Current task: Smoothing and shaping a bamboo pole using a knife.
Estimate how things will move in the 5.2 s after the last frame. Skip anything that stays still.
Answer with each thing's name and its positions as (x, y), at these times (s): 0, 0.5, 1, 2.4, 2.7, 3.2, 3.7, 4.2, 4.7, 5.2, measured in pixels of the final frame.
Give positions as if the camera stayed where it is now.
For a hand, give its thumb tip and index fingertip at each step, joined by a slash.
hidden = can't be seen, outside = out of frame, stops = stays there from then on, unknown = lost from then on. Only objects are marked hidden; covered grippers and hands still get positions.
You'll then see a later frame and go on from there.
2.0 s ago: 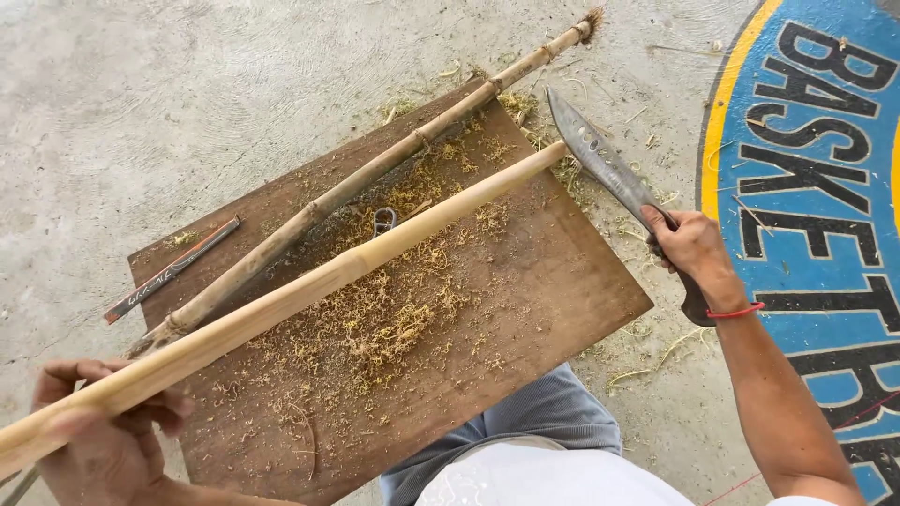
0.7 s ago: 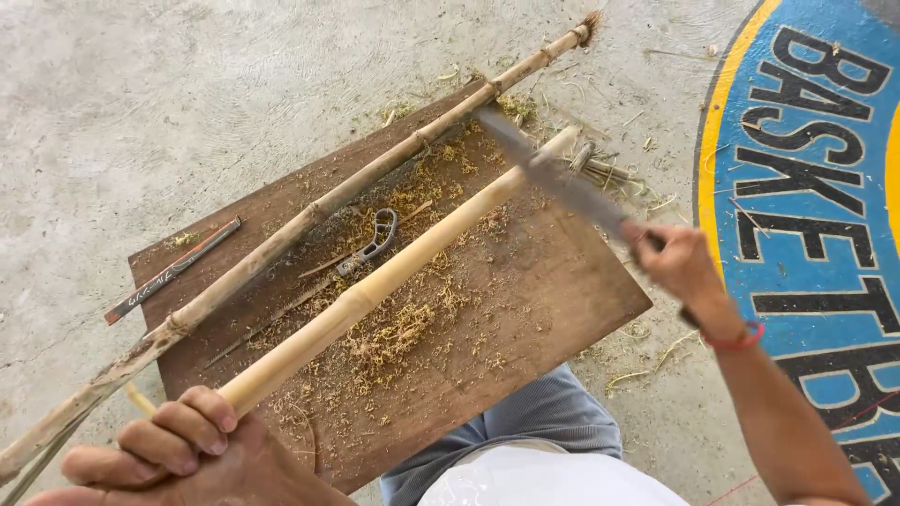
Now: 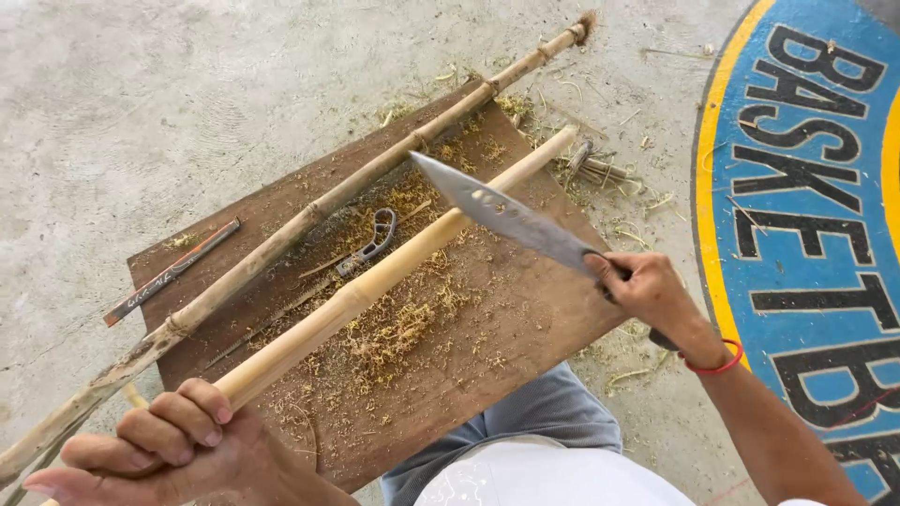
pale scraped bamboo pole: (353, 298) (353, 295) (348, 302) (333, 310) (333, 309) (329, 319) (338, 322) (327, 316) (316, 319) (315, 318)
large knife with black handle: (546, 236) (546, 230) (613, 184) (565, 189) (561, 179) (593, 172) (570, 197) (551, 212) (525, 226) (543, 207)
left hand: (51, 489)/(163, 475) outside/(152, 478) outside/(127, 481) (65, 484)/(101, 503) (62, 482)/(102, 499) (55, 480)/(94, 488) (52, 488)/(93, 504) (44, 490)/outside (45, 501)/outside (38, 499)/outside
right hand: (596, 260)/(599, 259) (604, 254)/(607, 257) (652, 212)/(658, 216) (605, 220)/(608, 213) (600, 219)/(603, 216) (620, 212)/(628, 217) (612, 228)/(625, 234) (602, 249)/(607, 242) (586, 256)/(590, 251) (597, 241)/(605, 238)

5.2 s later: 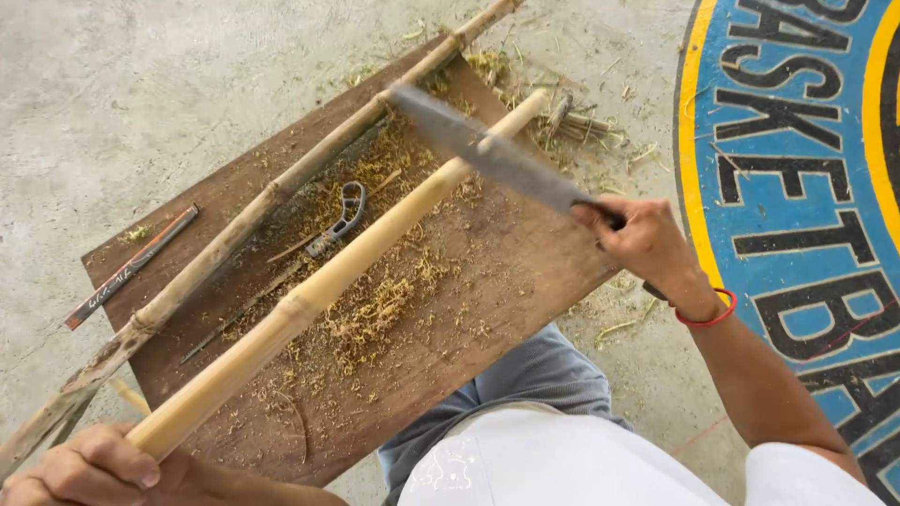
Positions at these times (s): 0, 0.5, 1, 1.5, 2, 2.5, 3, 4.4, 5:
pale scraped bamboo pole: (298, 306) (275, 299) (277, 306) (274, 302) (280, 291) (287, 329) (283, 336) (298, 312) (296, 330)
large knife with black handle: (527, 176) (505, 204) (503, 209) (504, 205) (594, 140) (507, 206) (520, 186) (506, 208) (531, 176)
left hand: outside outside/(51, 482) outside/(57, 489) outside/(43, 484) (13, 498)/(27, 409) (104, 464)/(138, 456) (94, 466)/(141, 463) (88, 438)/(181, 431) (90, 464)/(172, 441)
right hand: (584, 208)/(593, 204) (575, 228)/(577, 218) (567, 238)/(574, 238) (574, 233)/(577, 231) (611, 165)/(626, 188) (571, 235)/(567, 226) (583, 220)/(577, 209) (574, 233)/(583, 230) (585, 212)/(590, 206)

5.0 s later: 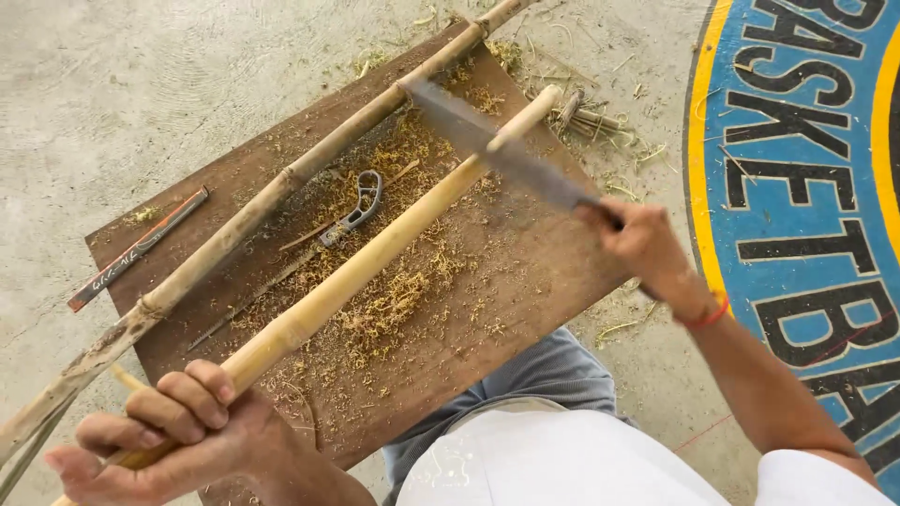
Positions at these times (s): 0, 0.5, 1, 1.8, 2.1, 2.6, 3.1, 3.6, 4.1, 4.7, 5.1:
pale scraped bamboo pole: (292, 326) (304, 307) (298, 307) (290, 301) (277, 314) (278, 326) (276, 334) (280, 325) (264, 327) (293, 279) (311, 249)
large knife with black handle: (534, 171) (470, 247) (479, 228) (595, 133) (497, 211) (514, 190) (524, 180) (539, 156) (608, 128) (561, 132) (572, 129)
left hand: (73, 469)/(161, 443) (95, 431)/(177, 413) (85, 444)/(179, 425) (54, 437)/(146, 421) (29, 481)/(116, 440) (92, 477)/(114, 470) (100, 477)/(118, 468) (107, 484)/(126, 464) (54, 484)/(129, 462) (91, 426)/(169, 384) (134, 382)/(154, 346)
right hand: (589, 210)/(594, 203) (545, 269)/(550, 267) (559, 251)/(558, 244) (616, 178)/(620, 180) (575, 240)/(575, 233) (578, 227)/(580, 220) (588, 217)/(588, 207) (588, 196)/(591, 190) (637, 170)/(649, 187) (591, 175)/(597, 178) (604, 172)/(611, 183)

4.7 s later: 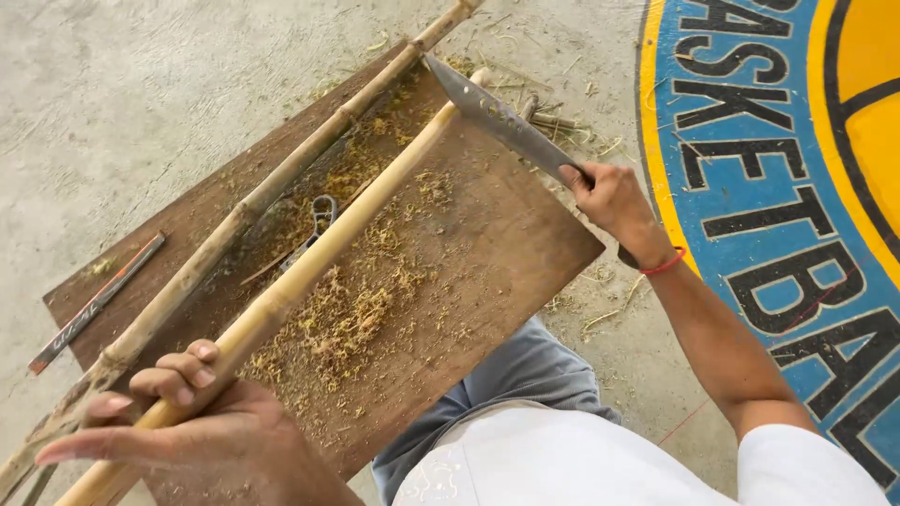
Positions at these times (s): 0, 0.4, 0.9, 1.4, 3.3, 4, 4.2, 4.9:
pale scraped bamboo pole: (274, 304) (285, 272) (279, 294) (280, 296) (279, 321) (281, 311) (280, 305) (277, 304)
large knife with black handle: (526, 139) (536, 136) (534, 123) (554, 123) (500, 182) (560, 124) (527, 139) (469, 198)
left hand: (83, 461)/(159, 415) (118, 413)/(137, 378) (96, 431)/(129, 405) (90, 441)/(123, 408) outside/(124, 484) (102, 472)/(129, 432) (110, 457)/(132, 422) (102, 462)/(114, 428)
right hand: (559, 177)/(566, 179) (569, 174)/(580, 183) (566, 160)/(574, 168) (583, 155)/(589, 166) (552, 207)/(555, 202) (587, 153)/(595, 161) (559, 170)/(569, 175) (534, 226)/(534, 223)

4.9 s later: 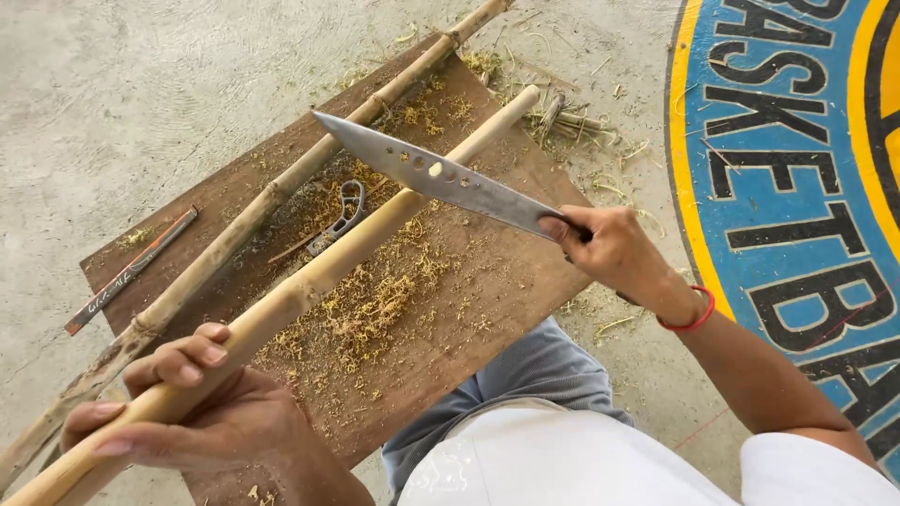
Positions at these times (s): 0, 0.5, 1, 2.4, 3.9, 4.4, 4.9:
pale scraped bamboo pole: (297, 292) (296, 276) (299, 288) (312, 253) (307, 269) (317, 267) (295, 255)
large knife with black handle: (488, 197) (593, 135) (484, 200) (536, 166) (579, 149) (569, 143) (507, 184)
left hand: (124, 439)/(136, 407) (106, 421)/(109, 397) (92, 424)/(102, 392) (121, 398)/(129, 353) (100, 445)/(120, 381) (101, 480)/(132, 382) (96, 420)/(106, 363)
right hand: (553, 227)/(552, 225) (612, 154)/(623, 176) (559, 222)/(561, 216) (591, 196)/(591, 197) (607, 180)/(610, 191) (606, 172)/(611, 187) (564, 222)/(569, 233)

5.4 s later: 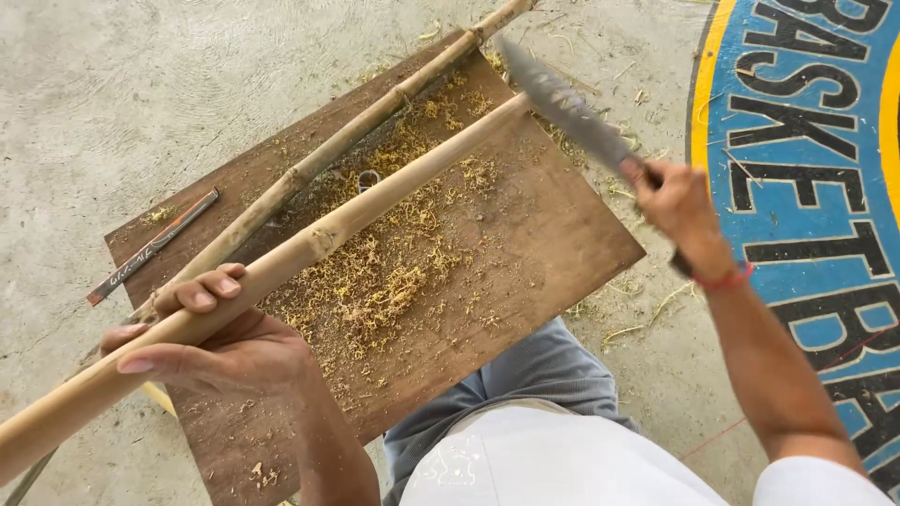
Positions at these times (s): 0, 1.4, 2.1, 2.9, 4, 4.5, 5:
pale scraped bamboo pole: (319, 239) (327, 215) (307, 216) (312, 230) (296, 250) (299, 241) (303, 242)
large knife with black handle: (591, 132) (521, 198) (570, 130) (528, 168) (527, 163) (538, 163) (548, 146)
left hand: (137, 370)/(136, 320) (201, 301)/(158, 296) (167, 295)/(141, 306) (174, 305)/(126, 327) (139, 337)/(89, 353) (151, 318)/(98, 333) (152, 333)/(101, 340)
right hand: (618, 175)/(627, 181) (583, 232)/(579, 229) (603, 176)/(612, 183) (576, 205)/(575, 205) (585, 195)/(583, 186) (593, 195)/(591, 195) (600, 186)/(601, 189)

